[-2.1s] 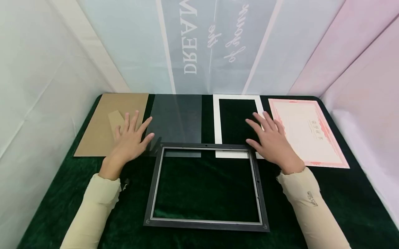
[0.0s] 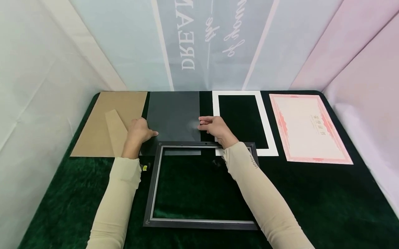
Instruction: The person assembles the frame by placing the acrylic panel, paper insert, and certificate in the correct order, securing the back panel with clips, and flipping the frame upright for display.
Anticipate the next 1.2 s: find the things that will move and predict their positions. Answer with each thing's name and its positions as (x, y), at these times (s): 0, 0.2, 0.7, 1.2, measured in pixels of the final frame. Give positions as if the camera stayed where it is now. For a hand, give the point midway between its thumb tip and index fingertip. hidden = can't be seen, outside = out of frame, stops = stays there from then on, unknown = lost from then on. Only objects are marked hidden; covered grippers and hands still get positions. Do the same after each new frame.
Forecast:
clear acrylic panel: (173, 122) (173, 121) (173, 117) (175, 108)
left hand: (153, 130) (152, 129) (152, 121) (151, 113)

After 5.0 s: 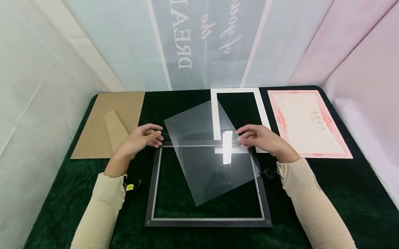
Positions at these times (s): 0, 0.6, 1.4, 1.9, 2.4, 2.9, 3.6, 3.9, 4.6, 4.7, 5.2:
clear acrylic panel: (209, 148) (211, 157) (212, 157) (212, 157) (212, 156) (213, 152) (209, 145) (210, 141) (206, 142) (206, 141) (209, 140)
left hand: (162, 131) (161, 130) (167, 136) (170, 138) (169, 140) (168, 143) (167, 132) (167, 133) (163, 133) (163, 132) (164, 138)
right hand: (243, 137) (239, 138) (238, 132) (249, 133) (272, 155) (267, 145) (263, 130) (261, 125) (257, 126) (256, 127) (258, 133)

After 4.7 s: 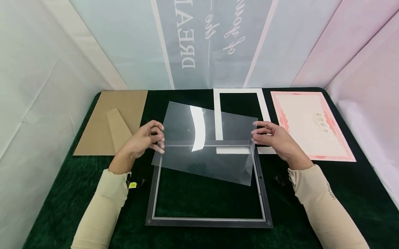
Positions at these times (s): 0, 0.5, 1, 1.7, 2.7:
clear acrylic panel: (208, 142) (211, 141) (211, 154) (211, 173) (213, 180)
left hand: (165, 132) (166, 138) (166, 146) (164, 161) (163, 163)
right hand: (258, 129) (259, 135) (260, 147) (261, 162) (267, 171)

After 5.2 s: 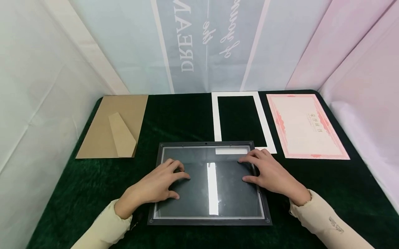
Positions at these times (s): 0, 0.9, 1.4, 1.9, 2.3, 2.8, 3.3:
clear acrylic panel: (208, 181) (208, 179) (202, 172) (201, 169) (201, 169) (202, 169) (204, 162)
dark picture frame: (208, 181) (208, 181) (202, 174) (201, 170) (201, 170) (202, 170) (204, 164)
white paper mat border: (240, 122) (240, 122) (240, 122) (240, 122) (240, 122) (241, 121) (246, 114)
left hand: (187, 190) (163, 152) (165, 136) (165, 132) (158, 150) (158, 148) (163, 138)
right hand: (245, 172) (257, 149) (256, 148) (257, 143) (272, 128) (271, 129) (280, 122)

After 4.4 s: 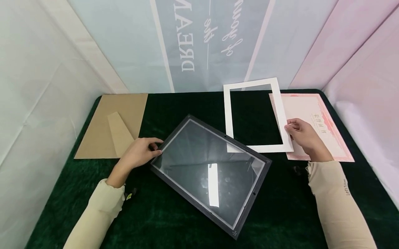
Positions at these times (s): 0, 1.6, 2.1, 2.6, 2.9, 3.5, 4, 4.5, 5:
clear acrylic panel: (211, 170) (214, 163) (213, 160) (213, 151) (213, 151) (213, 152) (212, 151) (218, 149) (219, 149)
dark picture frame: (211, 170) (214, 163) (213, 160) (213, 151) (213, 151) (213, 152) (212, 151) (218, 149) (219, 149)
white paper mat border: (256, 116) hidden (272, 114) (264, 117) (258, 120) (252, 123) (251, 123) (243, 126) (239, 129)
left hand: (163, 148) (166, 138) (167, 132) (174, 118) (173, 121) (172, 133) (174, 131) (184, 121) (186, 134)

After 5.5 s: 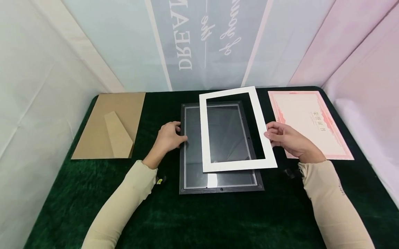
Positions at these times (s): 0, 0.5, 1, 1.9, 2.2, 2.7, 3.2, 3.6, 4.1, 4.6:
white paper mat border: (234, 129) (225, 132) (221, 137) (218, 144) stops
left hand: (186, 130) (190, 132) (191, 136) (188, 146) (189, 146) (195, 151) (194, 153) (195, 158) (193, 152) (193, 151)
right hand: (268, 135) (261, 139) (256, 137) (252, 140) (251, 140) (250, 141) (249, 146) (246, 154) (246, 152) (247, 151)

